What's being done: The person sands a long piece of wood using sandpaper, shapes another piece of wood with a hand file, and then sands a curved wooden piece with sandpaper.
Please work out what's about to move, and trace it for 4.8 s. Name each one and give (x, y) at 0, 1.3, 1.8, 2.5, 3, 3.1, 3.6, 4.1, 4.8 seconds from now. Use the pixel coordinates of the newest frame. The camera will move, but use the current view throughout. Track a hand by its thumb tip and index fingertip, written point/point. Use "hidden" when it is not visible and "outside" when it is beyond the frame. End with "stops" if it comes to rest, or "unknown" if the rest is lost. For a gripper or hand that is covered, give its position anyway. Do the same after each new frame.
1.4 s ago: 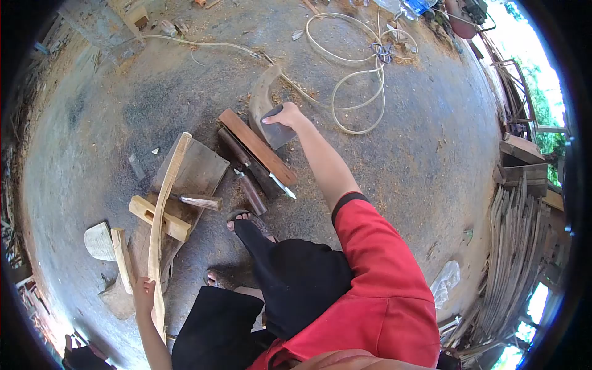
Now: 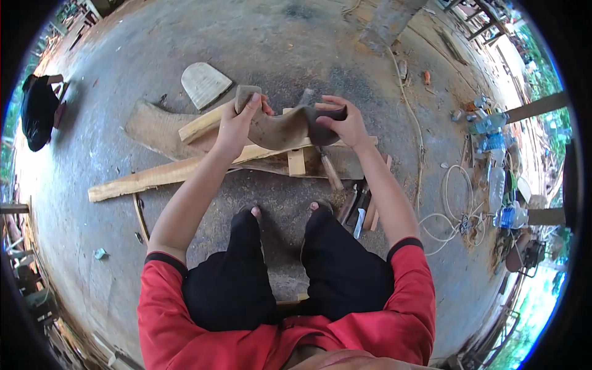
curved flat wooden piece: (276, 132) (281, 146) (269, 144) (275, 146) (271, 144) (272, 145) (284, 141) (284, 129) (293, 129)
dark sandpaper sheet: (326, 124) (301, 117) (287, 123) (295, 112) (286, 110) (291, 111) (303, 122) (299, 113) (301, 117)
left hand: (257, 94)/(264, 100) (276, 114)/(276, 124) (266, 109)/(268, 121) (269, 113)/(269, 125) (257, 109)/(260, 122) (256, 111)/(259, 123) (277, 120)/(275, 129) (296, 126)/(294, 125) (304, 131)/(303, 127)
right hand: (317, 121)/(322, 101) (298, 133)/(294, 122) (283, 142)/(278, 130) (293, 128)/(287, 118) (287, 124)/(282, 116) (295, 121)/(292, 115) (303, 129)/(302, 125) (304, 127)/(301, 120) (297, 136)/(290, 123)

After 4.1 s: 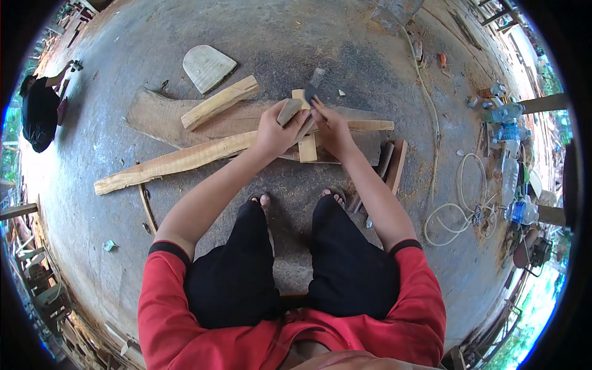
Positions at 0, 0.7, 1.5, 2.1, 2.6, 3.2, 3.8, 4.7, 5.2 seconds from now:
curved flat wooden piece: (293, 116) (303, 116) (305, 126) (324, 110) (361, 158) (390, 173) (379, 130) (321, 104) (324, 104)
dark sandpaper sheet: (310, 96) (312, 100) (329, 124) (352, 134) (380, 186) (405, 199) (398, 153) (339, 115) (338, 118)
right hand: (316, 112)/(312, 103) (308, 121)/(300, 107) (326, 132)/(326, 118) (343, 138)/(345, 127) (369, 187)/(374, 182) (395, 199)/(397, 197) (388, 155)/(395, 150) (334, 119)/(334, 108) (331, 118)/(328, 108)

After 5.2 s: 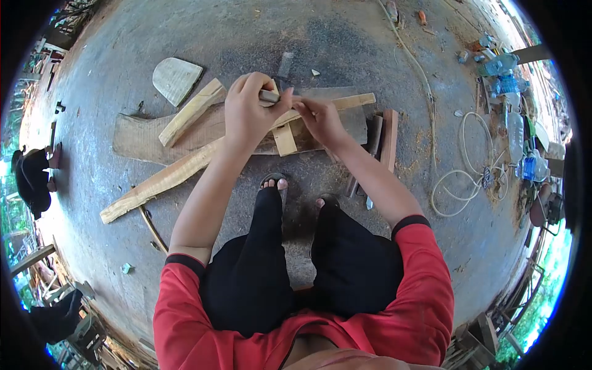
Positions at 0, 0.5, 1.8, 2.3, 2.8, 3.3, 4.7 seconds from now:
dark sandpaper sheet: (302, 105) (309, 106) (311, 102) (307, 109) (316, 104) (309, 116) (319, 102)
left hand: (286, 92)/(268, 90) (289, 83)/(269, 78) (288, 81)/(273, 74) (289, 86)/(274, 78) (287, 86)/(273, 79) (288, 88)/(274, 79) (292, 92)/(279, 85)
right hand: (293, 107)/(289, 96) (309, 112)/(305, 101) (316, 107)/(313, 105) (306, 115)/(304, 111) (311, 109)/(313, 109) (309, 121)/(304, 115) (315, 112)/(315, 114)

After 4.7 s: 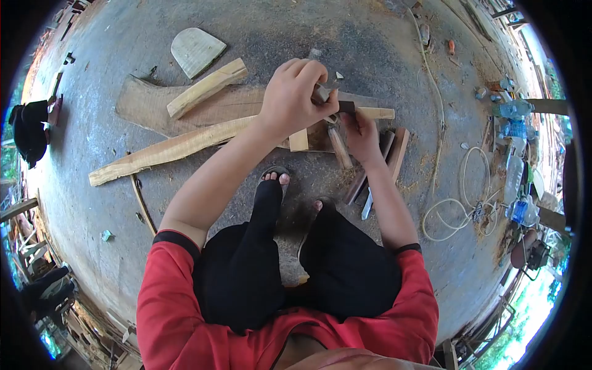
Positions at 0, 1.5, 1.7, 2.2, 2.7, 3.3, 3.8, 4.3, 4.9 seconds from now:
curved flat wooden piece: (322, 95) (272, 126) (281, 113) (313, 110) (313, 110) (295, 104) (283, 109) (292, 116) (290, 117)
dark sandpaper sheet: (346, 107) (327, 127) (347, 110) (281, 115) (281, 115) (337, 90) (368, 98) (309, 89) (315, 92)
left hand: (331, 92)/(322, 82) (254, 130)/(268, 135) (267, 135)/(282, 137) (295, 143)/(296, 143) (293, 138)/(293, 139) (284, 119)/(276, 117) (264, 110)/(251, 107) (303, 142)/(289, 88) (300, 144)/(285, 88)
right hand: (341, 116)/(339, 117) (330, 132)/(328, 127) (349, 119)/(349, 113) (289, 133)/(279, 126) (288, 134)/(277, 127) (343, 108)/(338, 99) (369, 108)/(368, 112) (312, 107)/(305, 95) (320, 111)/(314, 99)

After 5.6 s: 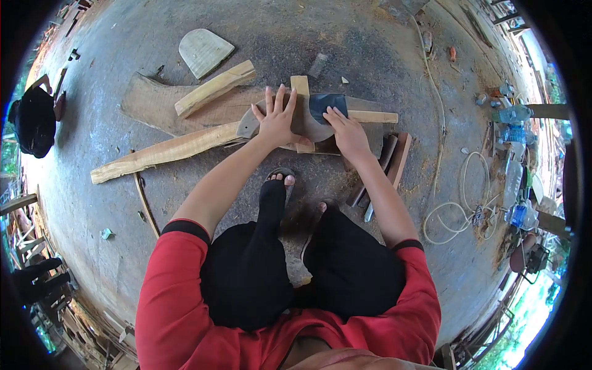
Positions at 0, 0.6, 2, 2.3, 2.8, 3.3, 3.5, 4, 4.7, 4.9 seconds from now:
dark sandpaper sheet: (327, 106) (327, 98) (323, 93) (326, 95) (332, 108) (335, 116) (336, 103) (345, 135) (334, 96) (337, 109)
right hand: (334, 124)/(327, 113) (333, 116)/(325, 105) (331, 112)/(324, 102) (331, 112)/(323, 101) (336, 128)/(328, 115) (336, 136)/(330, 121) (330, 121)/(330, 107) (344, 149)/(342, 137) (330, 109)/(328, 97) (332, 128)/(332, 114)

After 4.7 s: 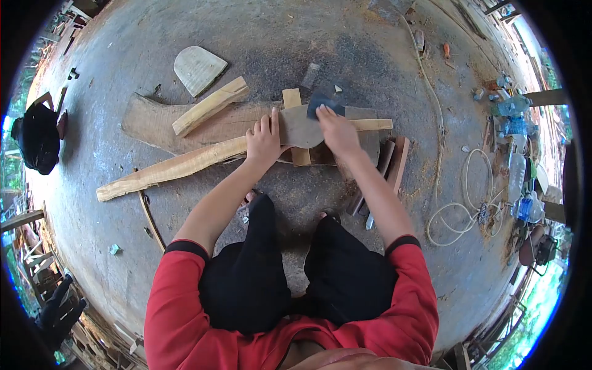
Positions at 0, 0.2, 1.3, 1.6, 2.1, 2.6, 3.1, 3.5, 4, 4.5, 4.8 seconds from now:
curved flat wooden piece: (290, 125) (290, 128) (289, 123) (288, 122) (288, 124) (286, 125) (287, 124) (281, 126) (279, 127) (282, 110) (279, 117)
dark sandpaper sheet: (326, 107) (329, 120) (326, 103) (330, 113) (333, 119) (339, 120) (345, 142) (355, 148) (357, 147) (365, 116) (355, 122)
left hand: (288, 146)/(274, 110) (284, 146)/(273, 109) (296, 146)/(270, 112) (296, 146)/(270, 112) (296, 147)/(271, 112) (295, 146)/(271, 112) (291, 146)/(268, 111) (258, 153)/(248, 155) (266, 147)/(258, 144) (273, 128)/(272, 126) (276, 131)/(271, 122)
right hand: (322, 121)/(319, 109) (326, 140)/(324, 126) (322, 120)/(321, 108) (327, 131)/(324, 119) (328, 138)/(328, 125) (329, 135)/(330, 123) (350, 156)/(354, 159) (358, 157)/(363, 163) (359, 153)/(363, 159) (367, 119)/(375, 134) (358, 122)/(365, 134)

